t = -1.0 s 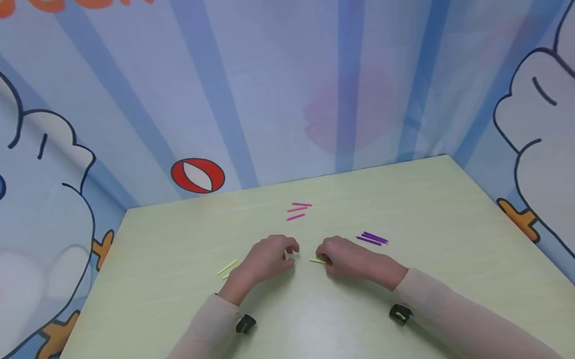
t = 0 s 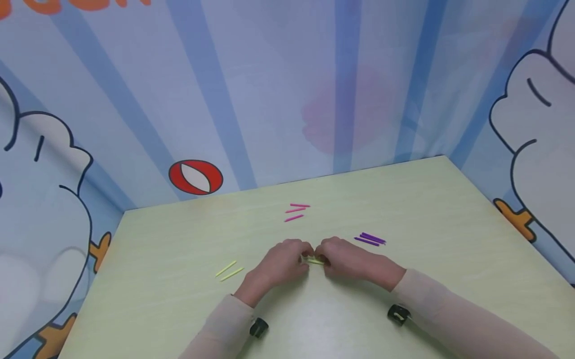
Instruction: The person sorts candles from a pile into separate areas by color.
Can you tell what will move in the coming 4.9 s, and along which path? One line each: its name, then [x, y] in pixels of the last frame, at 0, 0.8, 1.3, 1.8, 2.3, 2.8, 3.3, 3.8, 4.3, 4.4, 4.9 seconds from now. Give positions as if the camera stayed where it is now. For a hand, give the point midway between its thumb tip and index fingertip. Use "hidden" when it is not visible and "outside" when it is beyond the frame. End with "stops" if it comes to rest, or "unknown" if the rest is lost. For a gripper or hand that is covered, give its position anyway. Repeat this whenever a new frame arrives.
yellow candle: [316, 262] [317, 263] [316, 263] [312, 262] [308, 262] [301, 262] [294, 263] [281, 263] [271, 268] [270, 270] [261, 272]
left hand: [308, 254] [307, 256] [307, 255] [300, 254] [298, 254] [292, 255] [283, 258] [272, 258] [263, 263] [262, 263] [253, 266]
right hand: [318, 258] [318, 258] [320, 259] [319, 260] [317, 259] [311, 260] [303, 259] [293, 260] [284, 264] [284, 264] [276, 266]

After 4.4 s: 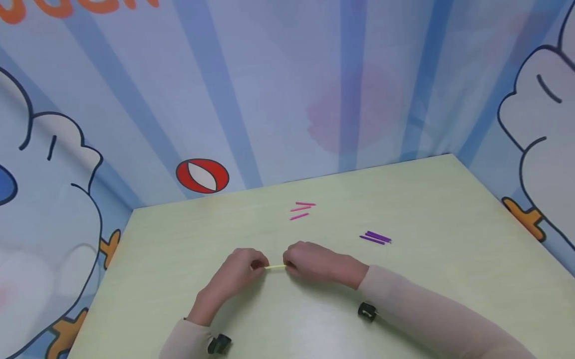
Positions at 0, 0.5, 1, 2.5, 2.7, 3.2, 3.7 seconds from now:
yellow candle: [276, 267] [267, 269] [260, 271] [252, 273] [250, 274] [248, 275] [246, 275]
left hand: [267, 261] [259, 264] [254, 266] [247, 269] [246, 269] [244, 271] [241, 271]
right hand: [289, 262] [282, 264] [276, 265] [269, 264] stops

